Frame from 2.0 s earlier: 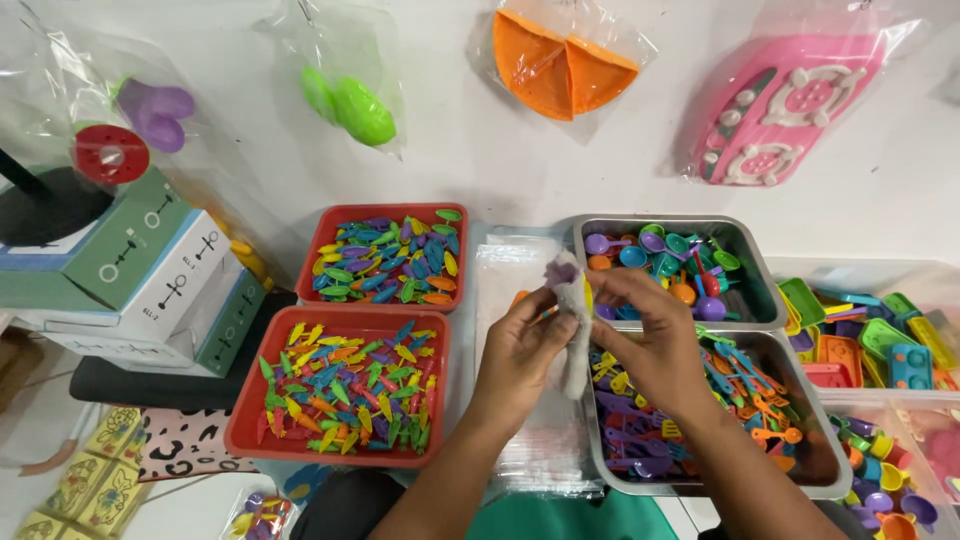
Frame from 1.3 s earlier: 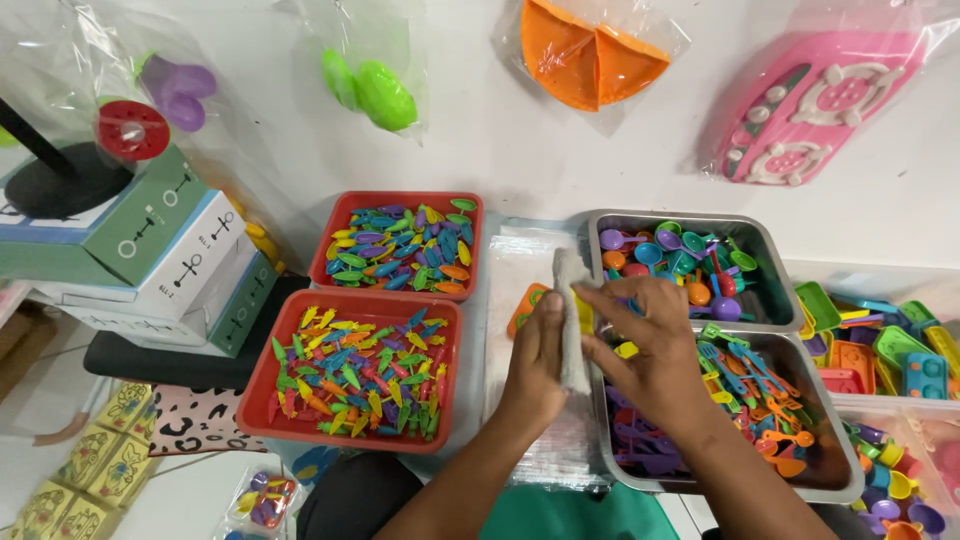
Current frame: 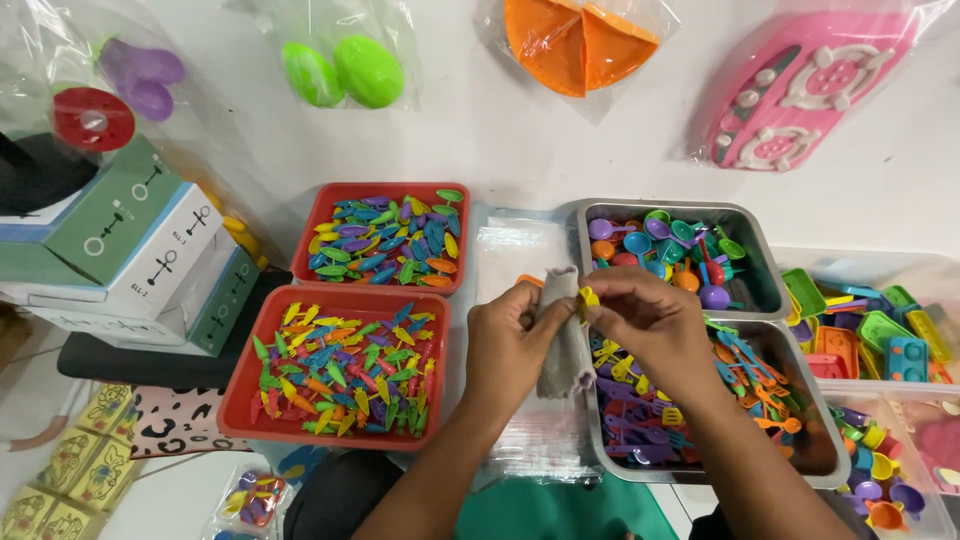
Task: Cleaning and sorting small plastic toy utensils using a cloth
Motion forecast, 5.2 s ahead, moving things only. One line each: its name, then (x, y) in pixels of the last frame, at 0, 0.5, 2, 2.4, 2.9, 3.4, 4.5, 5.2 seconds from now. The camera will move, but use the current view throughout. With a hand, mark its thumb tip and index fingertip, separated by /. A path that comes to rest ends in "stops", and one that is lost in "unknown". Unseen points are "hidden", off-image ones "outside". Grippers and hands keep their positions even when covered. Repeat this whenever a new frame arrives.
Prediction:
gray cloth with purple scalloped edge: (562, 337) (559, 298) (585, 319) (572, 328) (582, 328) (575, 331) (579, 324) (599, 342)
yellow toy pot: (588, 301) (592, 287) (595, 281) (586, 291) (589, 287) (584, 290) (599, 287) (582, 289)
left hand: (569, 304)/(557, 320) (575, 301)/(571, 285) (568, 297)/(569, 278) (561, 304)/(562, 286) (566, 299)/(572, 282) (563, 299)/(564, 283) (576, 309)/(571, 284) (579, 309)/(582, 296)
right hand: (588, 312)/(586, 285) (589, 307)/(584, 272) (598, 297)/(596, 269) (577, 312)/(588, 276) (581, 293)/(582, 283) (571, 303)/(573, 280) (606, 298)/(599, 273) (584, 301)/(587, 297)

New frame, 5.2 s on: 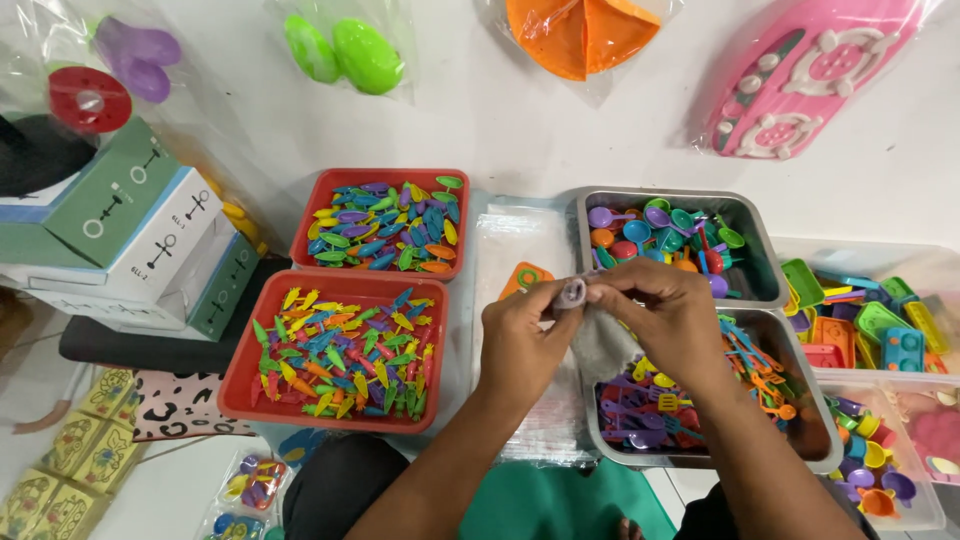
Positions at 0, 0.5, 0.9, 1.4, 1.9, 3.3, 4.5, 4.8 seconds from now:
gray cloth with purple scalloped edge: (595, 330) (562, 313) (551, 312) (570, 305) (564, 316) (560, 288) (429, 255) (429, 255)
yellow toy pot: (579, 277) (567, 278) (559, 287) (583, 280) (569, 272) (612, 267) (524, 244) (523, 243)
left hand: (576, 298)/(579, 285) (547, 278)/(547, 268) (551, 280)/(540, 262) (572, 291)/(570, 270) (553, 276)/(555, 283) (534, 261)/(541, 245) (418, 220)/(412, 222) (396, 219)/(419, 223)
right hand: (581, 290)/(584, 285) (569, 298)/(566, 257) (565, 308)/(560, 262) (594, 281)/(584, 292) (571, 291)/(566, 264) (626, 260)/(624, 251) (505, 297)/(520, 240) (534, 281)/(544, 233)

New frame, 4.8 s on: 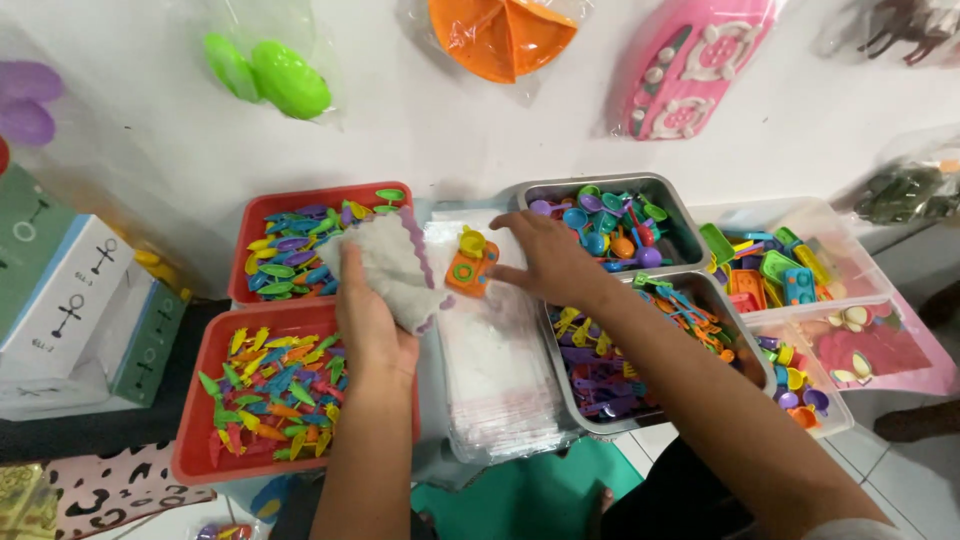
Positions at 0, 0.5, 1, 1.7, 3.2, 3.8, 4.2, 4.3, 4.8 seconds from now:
gray cloth with purple scalloped edge: (390, 266) (412, 249) (442, 253) (500, 251) (544, 288) (532, 294) (568, 310) (568, 306) (540, 292)
blue toy frying pan: hidden hidden hidden (541, 266) (552, 268) (569, 295) (559, 290) (556, 288) (541, 280)
left hand: (353, 233)/(373, 236) (393, 232)/(392, 228) (425, 226)/(421, 222) (480, 275)/(506, 271) (534, 288)/(546, 309) (535, 314)/(526, 322) (564, 319)/(548, 330) (557, 311)/(541, 327) (525, 279)/(543, 306)
right hand: (493, 276)/(494, 228) (618, 234)/(594, 223) (571, 240)/(584, 241) (557, 276)/(552, 267) (562, 307)/(550, 300) (581, 294)/(568, 292) (584, 284)/(573, 273) (587, 282)/(574, 270) (559, 306)/(547, 306)

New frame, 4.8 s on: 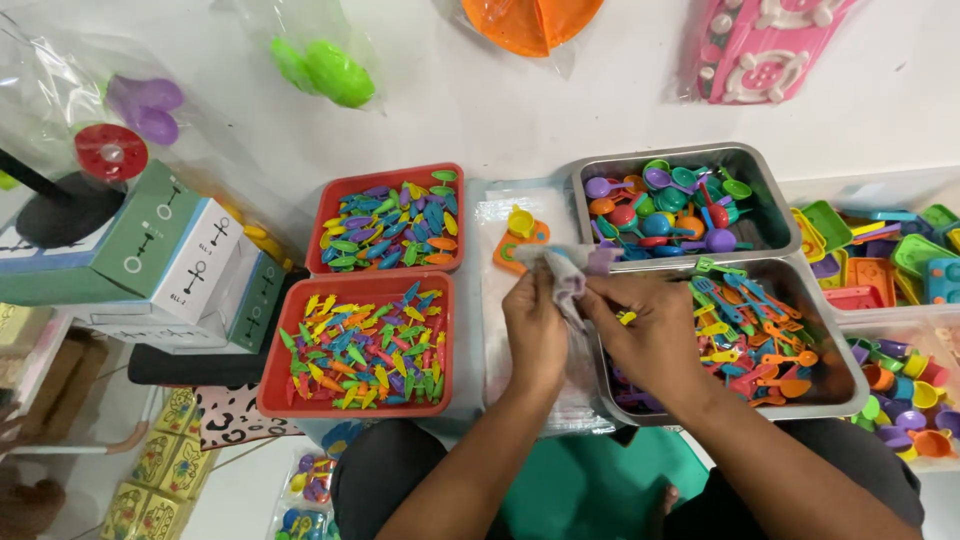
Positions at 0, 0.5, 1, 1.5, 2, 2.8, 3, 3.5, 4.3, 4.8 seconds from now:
gray cloth with purple scalloped edge: (564, 274) (576, 276) (566, 272) (467, 238) (485, 237) (572, 274) (577, 273) (579, 259) (584, 282) (587, 290)
blue toy frying pan: (552, 262) (592, 249) (636, 234) (536, 260) stops
yellow toy utensil set: hidden hidden hidden hidden (625, 302) (618, 282) (616, 288) (614, 285) (617, 278) (619, 301)
left hand: (550, 260)/(566, 289) (593, 274)/(581, 303) (560, 278)/(559, 278) (462, 207)/(460, 214) (470, 212)/(476, 213) (594, 265)/(590, 281) (606, 281)/(587, 294) (574, 244)/(584, 268) (597, 309)/(596, 273) (606, 293)/(596, 286)
right hand: (585, 290)/(571, 289) (611, 264)/(601, 252) (655, 226)/(649, 206) (567, 274)/(570, 240) (623, 324)/(625, 296) (630, 260)/(624, 249) (621, 274)/(615, 252) (626, 259)/(621, 250) (622, 267)/(617, 257) (618, 267)/(600, 255)

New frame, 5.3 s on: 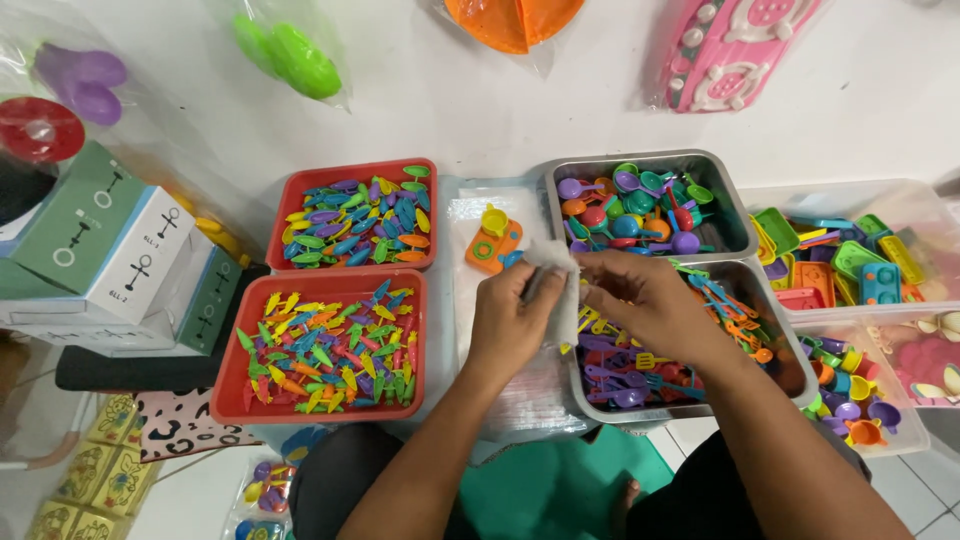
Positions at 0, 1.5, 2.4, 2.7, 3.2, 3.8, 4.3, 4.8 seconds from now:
gray cloth with purple scalloped edge: (557, 285) (557, 289) (532, 255) (547, 278) (531, 255) (560, 280) (576, 299) (570, 278)
yellow toy utensil set: (578, 312) (589, 266) (620, 228) (579, 244) (608, 245) (585, 259) (603, 272) (622, 256)
left hand: (561, 272)/(555, 295) (582, 289)/(584, 276) (524, 245)/(538, 253) (571, 269)/(563, 258) (511, 248)/(529, 242) (573, 280)/(571, 270) (592, 284)/(590, 291) (564, 264)/(576, 264)
right hand: (577, 291)/(553, 270) (587, 272)/(591, 263) (652, 219)/(649, 219) (584, 268)/(582, 252) (596, 286)/(599, 252) (594, 273)/(590, 239) (607, 263)/(602, 256) (637, 227)/(634, 227)

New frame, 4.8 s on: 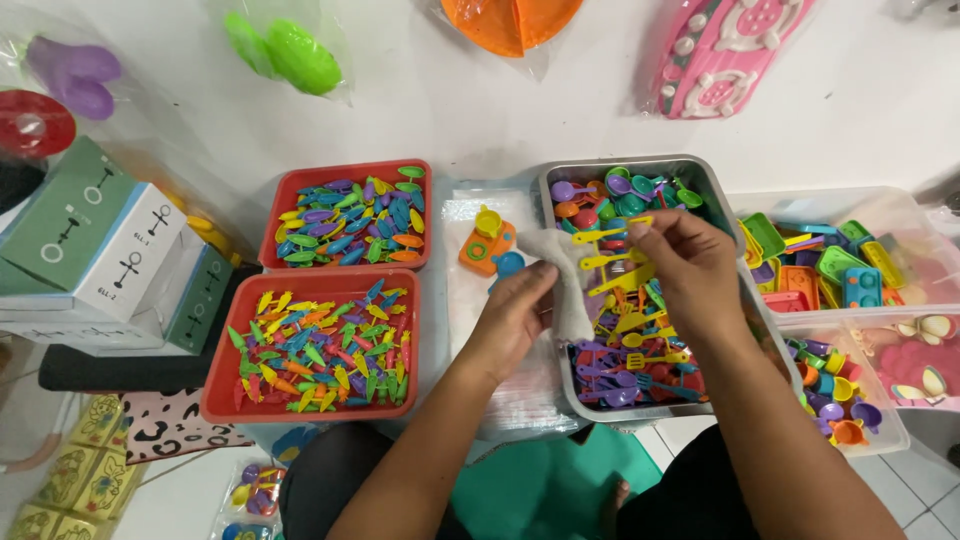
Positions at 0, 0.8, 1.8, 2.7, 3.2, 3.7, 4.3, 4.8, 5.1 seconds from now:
gray cloth with purple scalloped edge: (564, 279) (553, 289) (436, 221) (546, 260) (544, 278) (568, 319) (582, 300) (590, 260) (547, 280)
yellow toy utensil set: (617, 255) (577, 253) (477, 275) (477, 275) (477, 275) (477, 275) (477, 275) (477, 275) hidden
blue toy vegetable piece: hidden hidden hidden hidden hidden hidden hidden (348, 211) (520, 262)
left hand: (558, 265)/(570, 265) (568, 270)/(559, 283) (456, 219)/(446, 232) (537, 267)/(522, 266) (544, 263)/(534, 262) (549, 340)/(534, 334) (351, 249)/(336, 238) (357, 222)/(340, 219) (521, 271)/(513, 248)
right hand: (630, 229)/(627, 229) (592, 263)/(594, 246) (542, 264)/(545, 240) (549, 279)/(555, 257) (572, 261)/(564, 238) (604, 339)/(595, 312) (595, 298)/(595, 289) (609, 255)/(607, 247) (584, 249)/(553, 253)

